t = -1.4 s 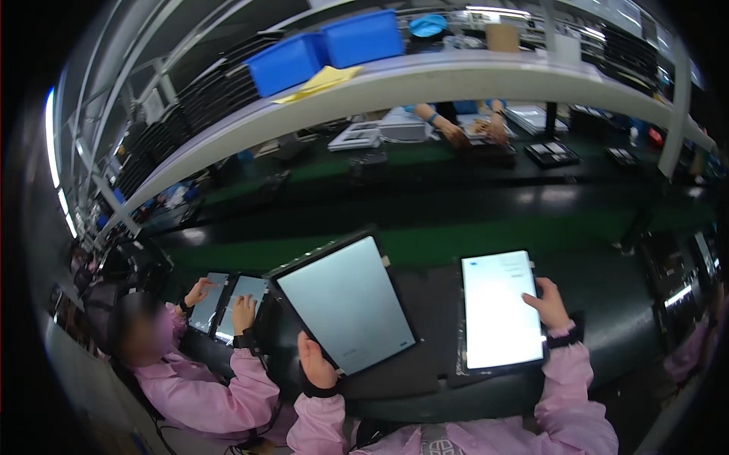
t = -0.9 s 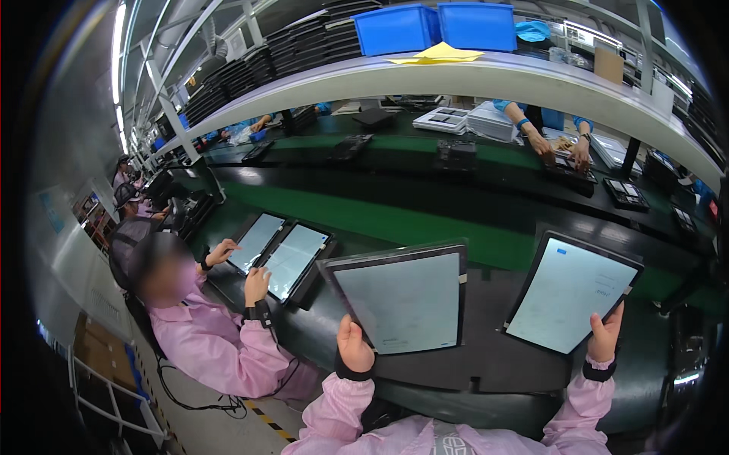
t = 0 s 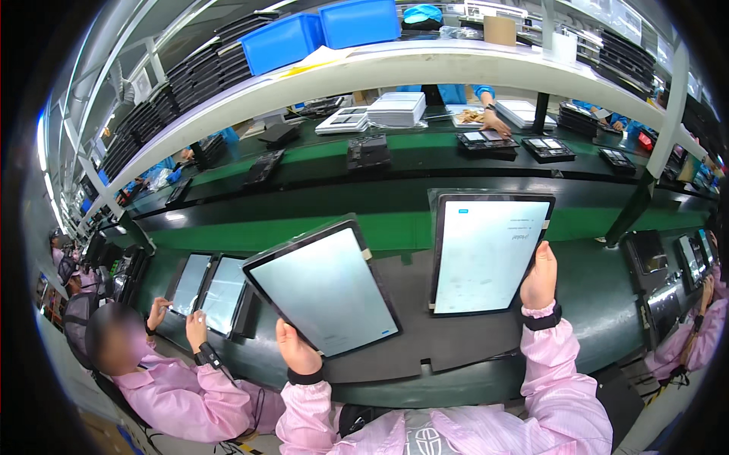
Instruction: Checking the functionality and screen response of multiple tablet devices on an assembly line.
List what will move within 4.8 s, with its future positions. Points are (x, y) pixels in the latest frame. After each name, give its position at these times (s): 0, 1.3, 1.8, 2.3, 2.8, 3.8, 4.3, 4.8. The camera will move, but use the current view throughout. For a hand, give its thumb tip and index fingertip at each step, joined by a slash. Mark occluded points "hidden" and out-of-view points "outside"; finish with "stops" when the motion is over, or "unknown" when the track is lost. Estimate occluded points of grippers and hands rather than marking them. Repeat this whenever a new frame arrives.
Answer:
film-covered black tablet: (323, 291) (365, 334) stops
film-covered black tablet: (487, 255) (460, 316) stops
left hand: (286, 323)/(295, 310) (329, 289)/(345, 269) (366, 358)/(393, 346) (313, 367)/(326, 348) (104, 354)/(64, 328) unknown
right hand: (543, 242)/(522, 238) (434, 294)/(434, 245) (476, 362)/(481, 307) (437, 375)/(432, 318) (621, 390)/(543, 197) unknown

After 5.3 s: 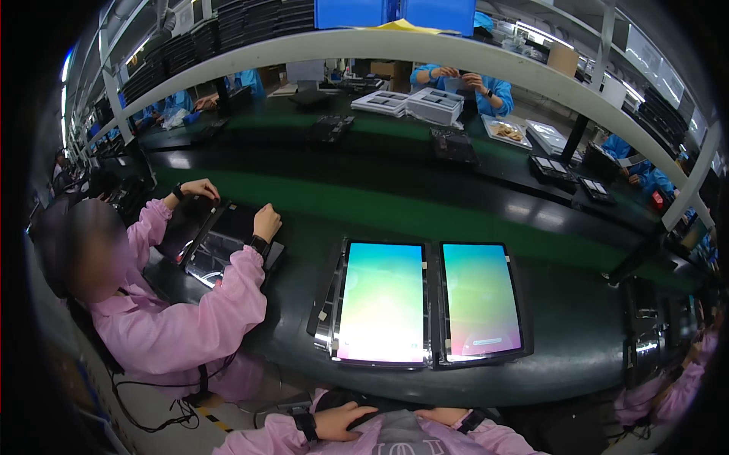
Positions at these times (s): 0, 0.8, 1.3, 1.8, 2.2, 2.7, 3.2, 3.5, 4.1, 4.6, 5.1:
left hand: (361, 432)/(375, 416) (365, 421)/(387, 415) (364, 414)/(371, 411) (329, 362)/(335, 360) (313, 366)/(318, 366) (332, 362)/(342, 355) (336, 340)/(342, 319) (376, 302)/(388, 282) (376, 298)/(395, 281) (373, 295)/(390, 277) (381, 294)/(404, 268)
right hand: (413, 412)/(417, 395) (418, 405)/(417, 396) (412, 402)/(411, 394) (466, 413)/(470, 391) (444, 386)/(458, 355) (454, 376)/(482, 341) (502, 336)/(525, 301) (505, 305)/(512, 273) (505, 306)/(510, 271) (490, 314)/(492, 286) (495, 309)/(502, 285)

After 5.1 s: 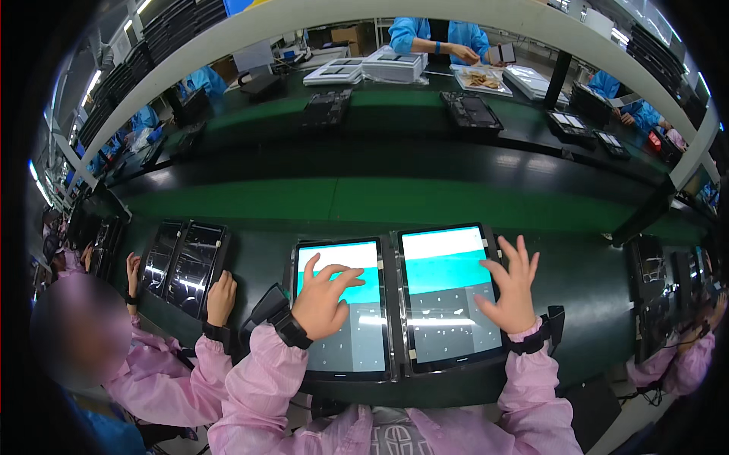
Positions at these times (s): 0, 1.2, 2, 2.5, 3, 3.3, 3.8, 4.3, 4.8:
left hand: (338, 303)/(358, 271) (304, 314)/(315, 309) (350, 296)/(354, 298) (289, 275)/(294, 272) (296, 271)/(293, 241) (299, 265)/(299, 237) (298, 261)/(292, 231) (300, 261)/(293, 230) (302, 255)/(288, 232)
right hand: (475, 300)/(481, 271) (468, 330)/(484, 275) (465, 313)/(481, 268) (477, 301)/(487, 256) (482, 273)/(489, 230) (459, 289)/(462, 246) (426, 287)/(428, 240) (427, 276)/(427, 242) (425, 324)/(418, 271)

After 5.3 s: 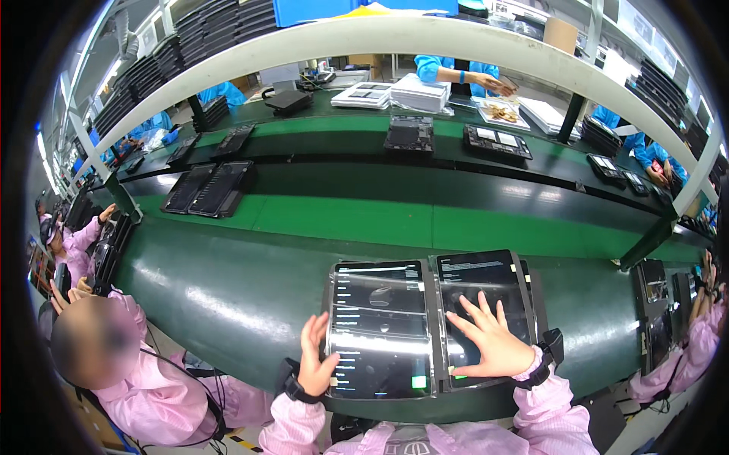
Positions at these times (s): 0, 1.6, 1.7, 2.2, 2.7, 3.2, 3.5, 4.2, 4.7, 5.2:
left hand: (339, 358)/(312, 315) (337, 372)/(313, 312) (336, 367)/(312, 308) (334, 321)/(321, 273) (334, 379)/(311, 325) (334, 332)/(317, 281) (332, 329)/(324, 280) (332, 374)/(313, 317) (323, 365)/(282, 318) (333, 334)/(323, 292)
right hand: (454, 376)/(451, 315) (458, 367)/(449, 302) (457, 371)/(446, 307) (459, 325)/(467, 270) (464, 323)/(475, 270) (458, 320)/(464, 273) (457, 322)/(462, 277) (455, 371)/(454, 304) (470, 361)/(477, 286) (462, 348)/(464, 292)

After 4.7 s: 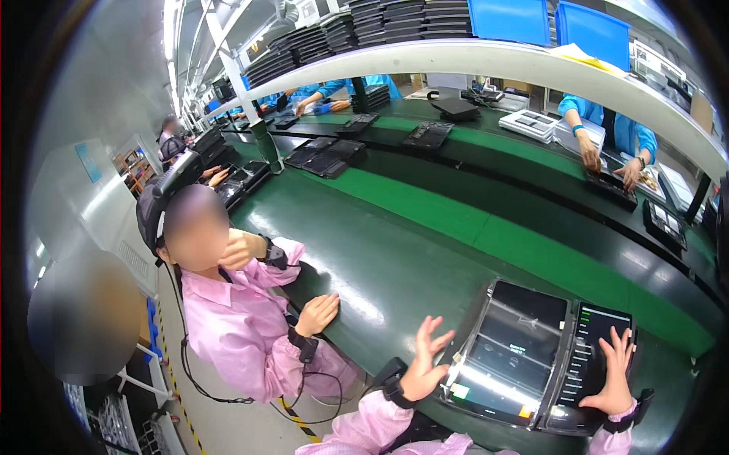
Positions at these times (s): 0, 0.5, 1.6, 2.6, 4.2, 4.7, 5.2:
film-covered black tablet: (509, 353) (509, 353) (509, 353) (509, 353) (509, 353) (509, 353) (440, 321)
film-covered black tablet: (592, 370) (592, 370) (592, 370) (592, 370) (592, 370) (592, 370) (544, 343)
black foam tray: (559, 364) (559, 364) (559, 364) (559, 364) (559, 364) (558, 365) (496, 336)
left hand: (448, 371)/(432, 315) (470, 345)/(480, 304) (460, 342)/(465, 313) (463, 340)/(466, 311) (458, 341)/(464, 311) (446, 391)/(440, 371) (351, 335)/(377, 329)
right hand: (569, 408)/(602, 341) (569, 394)/(591, 344) (583, 379)/(599, 352) unknown

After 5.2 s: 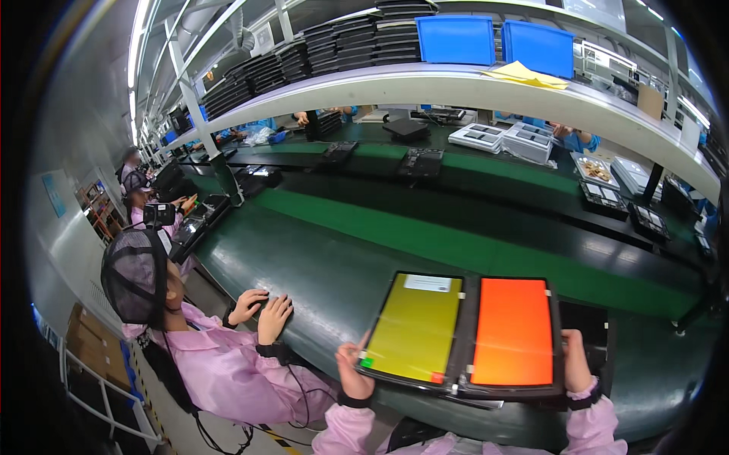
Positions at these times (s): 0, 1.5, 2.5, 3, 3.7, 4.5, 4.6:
film-covered black tablet: (412, 328) (313, 249) stops
film-covered black tablet: (513, 332) (315, 277) stops
black foam tray: (466, 332) (345, 258) stops
film-covered black tablet: hidden (477, 341) (477, 350) (455, 346) (456, 339) (458, 350) (457, 349)
left hand: (332, 353)/(354, 345) (427, 381)/(422, 359) (513, 316)/(499, 298) (489, 296)/(464, 288) (405, 365)/(406, 366) (509, 308)/(511, 296) (504, 305)/(507, 294)
right hand: (571, 333)/(556, 334) (518, 288)/(506, 264) (579, 336)/(601, 312) stops

